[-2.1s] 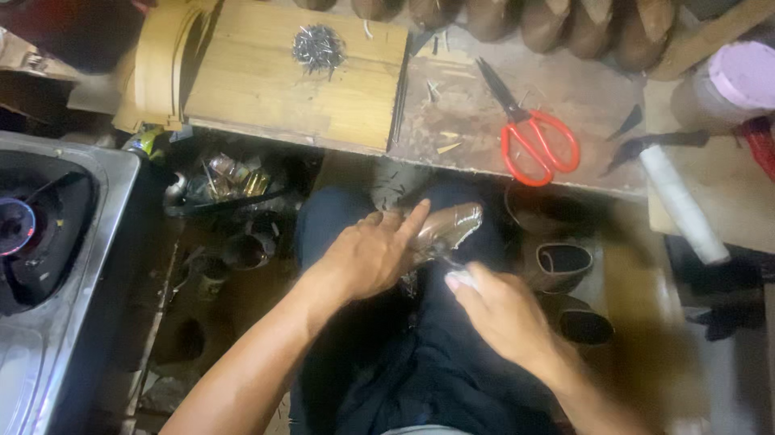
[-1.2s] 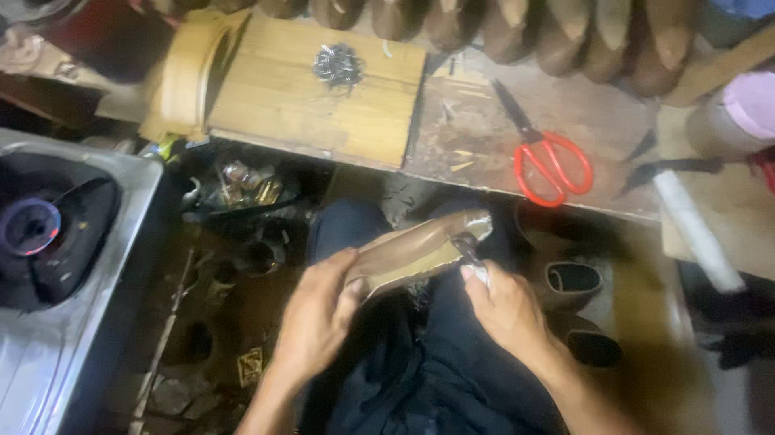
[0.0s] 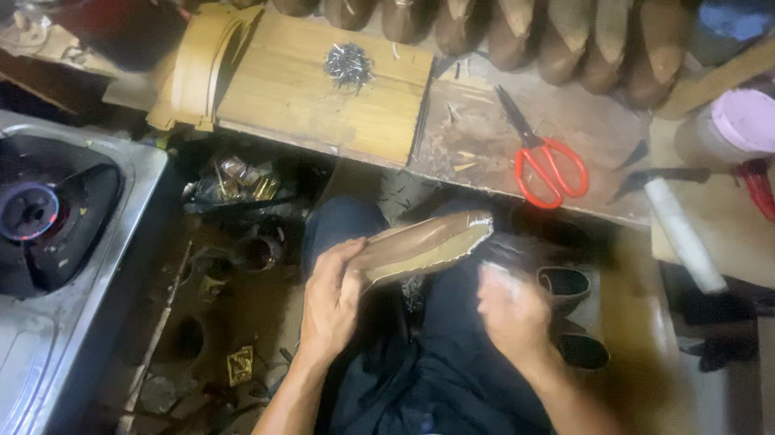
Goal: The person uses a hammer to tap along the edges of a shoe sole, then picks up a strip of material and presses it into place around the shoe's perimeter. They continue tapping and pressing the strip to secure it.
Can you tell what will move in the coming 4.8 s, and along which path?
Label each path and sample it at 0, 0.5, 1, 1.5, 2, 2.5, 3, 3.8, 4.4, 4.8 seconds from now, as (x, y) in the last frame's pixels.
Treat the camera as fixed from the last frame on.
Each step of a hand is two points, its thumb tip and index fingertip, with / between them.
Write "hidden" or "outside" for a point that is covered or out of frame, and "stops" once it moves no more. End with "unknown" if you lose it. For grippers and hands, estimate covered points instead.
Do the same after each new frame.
brown shoe on a last: (417, 248) (414, 255) (423, 345) (432, 343) (433, 346) (430, 345) (430, 344) (433, 352) (430, 349) (427, 346)
white-handled pincers: (499, 273) (489, 267) (511, 303) (479, 316) (457, 294) (468, 318) (458, 311) (464, 313) (469, 314) (451, 307)
left hand: (353, 272)/(360, 246) (345, 275)/(356, 249) (418, 319)/(421, 257) (444, 309)/(437, 243) (446, 311)/(444, 246) (438, 294)/(439, 256) (435, 284)/(441, 255) (442, 288)/(441, 267) (430, 289)/(436, 267) (416, 283)/(433, 265)
right hand: (490, 268)/(482, 265) (479, 278)/(483, 275) (502, 312)/(487, 284) (478, 331)/(469, 320) (501, 335)/(471, 278) (465, 336)/(458, 307) (463, 328)/(464, 282) (464, 337)/(462, 292) (466, 333)/(465, 316) (456, 324)/(461, 308)

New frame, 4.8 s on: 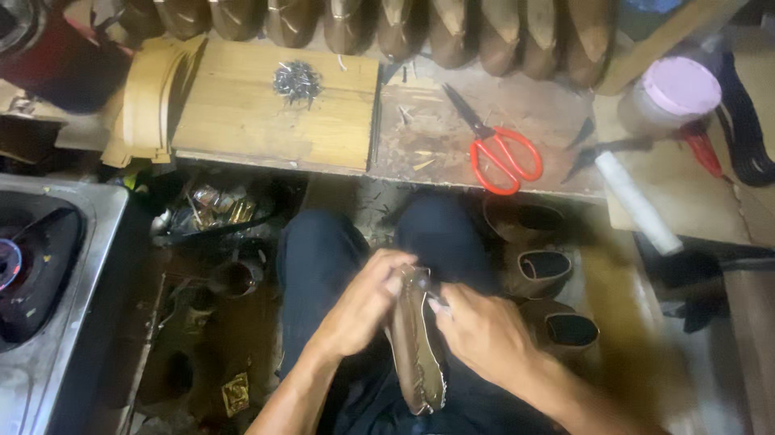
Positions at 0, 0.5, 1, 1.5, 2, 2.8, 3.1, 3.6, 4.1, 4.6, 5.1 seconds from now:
brown shoe on a last: (415, 341) (414, 334) (411, 336) (350, 270) (344, 265) (354, 266) (367, 269) (368, 277) (368, 285) (361, 288) (403, 261)
white-handled pincers: (436, 300) (463, 312) (467, 327) (396, 295) (386, 282) (361, 288) (367, 311) (369, 333) (374, 347) (381, 350) (458, 379)
left hand: (396, 280)/(412, 261) (380, 249)/(407, 265) (372, 250)/(397, 262) (342, 274)/(339, 240) (342, 277)/(330, 241) (332, 278)/(323, 249) (331, 289)/(329, 259) (340, 308)/(340, 271) (345, 319)/(348, 281) (336, 333)/(341, 292) (366, 303)/(345, 243)
right hand: (443, 315)/(446, 299) (448, 324)/(451, 315) (430, 330)/(435, 323) (397, 315)/(391, 315) (399, 300)/(378, 250) (381, 310)/(368, 264) (375, 326)/(361, 285) (375, 338)/(366, 302) (379, 351)/(368, 309) (390, 367)/(381, 324) (465, 389)/(452, 351)

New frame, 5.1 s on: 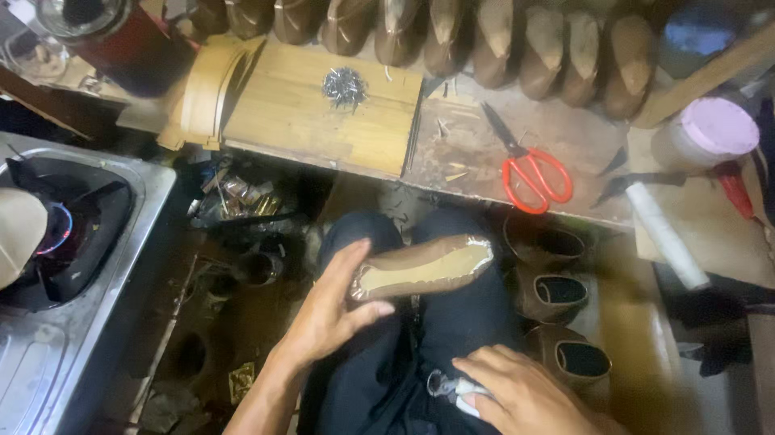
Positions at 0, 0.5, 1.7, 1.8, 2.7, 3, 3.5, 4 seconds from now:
white-handled pincers: (464, 391) (457, 374) stops
white-handled hammer: (661, 225) (661, 225) (415, 311) (443, 333) (474, 364) (449, 317) (456, 348) (429, 304)
left hand: (381, 304)/(367, 244) (381, 305)/(376, 263) (385, 307)/(365, 255) stops
right hand: (469, 403)/(459, 364) (483, 343)/(474, 307) (404, 333)/(404, 305) (430, 351)/(431, 315) (426, 345)/(436, 311) (423, 344)/(422, 319) (426, 345)/(437, 310) (417, 326)/(419, 298)

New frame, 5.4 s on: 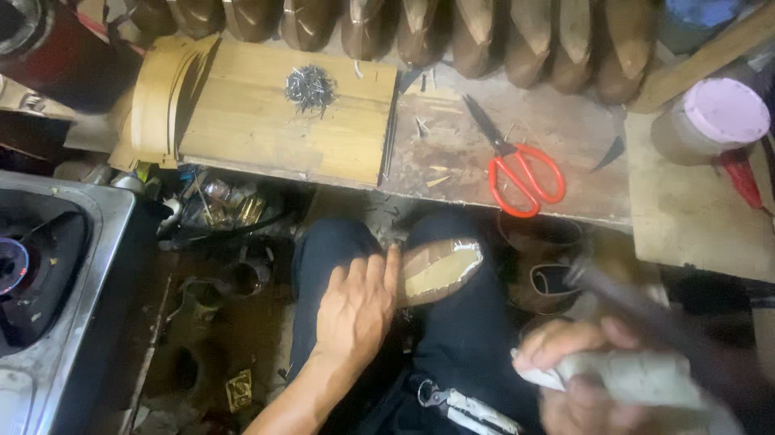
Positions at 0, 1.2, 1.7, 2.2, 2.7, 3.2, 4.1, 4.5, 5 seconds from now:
brown shoe on a last: (424, 273) (407, 278) (407, 278) (407, 278) (407, 278) (409, 271) (413, 272) (410, 273) (407, 274)
white-handled hammer: (636, 369) (501, 308) (499, 307) (511, 301) (510, 302) (527, 247) (512, 240) (471, 322) (687, 334)
tan strip of material: hidden (164, 82) (127, 93) outside (250, 293) (436, 280) (423, 276) (418, 276) (414, 276)
left hand: (379, 290)/(389, 247) (171, 114)/(172, 123) (134, 113)/(122, 104) outside (192, 363)/(189, 338) (341, 315)/(331, 278) (364, 291)/(350, 268) (362, 286)/(348, 268) (358, 287)/(346, 267)
right hand: (554, 386)/(555, 330) (481, 327)/(490, 296) (478, 325)/(488, 295) (491, 324)/(499, 294) (476, 329)/(493, 291) (490, 264)/(509, 241) (488, 260)/(506, 242) (463, 334)/(464, 319) (616, 350)/(613, 301)

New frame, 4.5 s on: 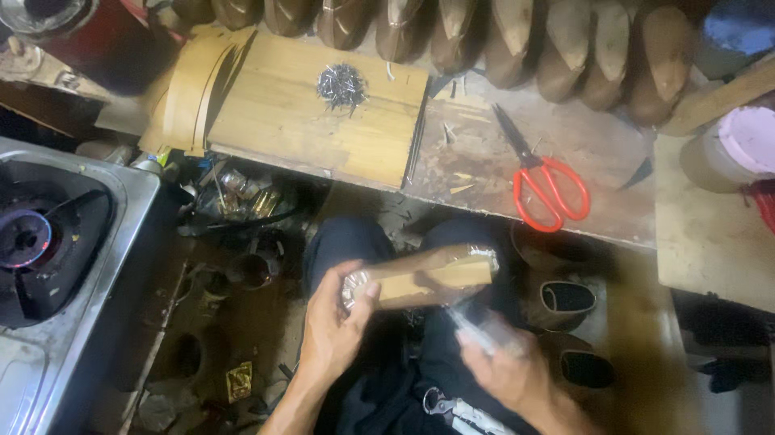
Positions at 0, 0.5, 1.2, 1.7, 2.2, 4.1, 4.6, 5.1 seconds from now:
white-handled hammer: (478, 331) (708, 363) (678, 396) (527, 356) (473, 329) (653, 211) stops
tan strip of material: (430, 280) (424, 280) (422, 269) (424, 266) (425, 271) hidden hidden hidden
left hand: (373, 286)/(360, 267) (368, 286)/(357, 266) (365, 268)/(355, 251) (367, 264)/(359, 250) (369, 272)/(365, 258) outside outside outside
right hand: (470, 343)/(472, 327) (628, 373)/(628, 323) (651, 412)/(639, 353) (496, 361)/(495, 345) (466, 358)/(470, 335) (428, 323)/(427, 306) unknown

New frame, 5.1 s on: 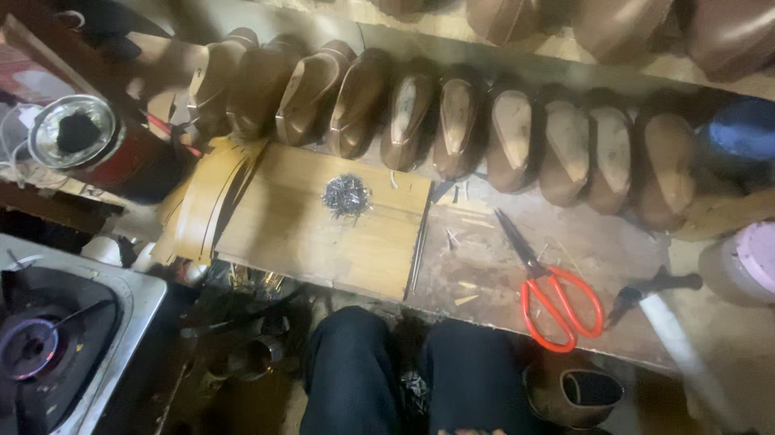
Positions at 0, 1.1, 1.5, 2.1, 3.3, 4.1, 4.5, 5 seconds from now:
bare wooden shoe last: hidden outside outside (185, 399) outside outside outside outside
left hand: (112, 13)/outside (9, 303)/outside outside outside outside outside/(311, 421) outside (322, 432)/outside
right hand: outside/(433, 415) outside/(469, 420) outside/(467, 425) outside/(441, 397) outside/(445, 425) outside outside/(512, 417) outside/(516, 414)

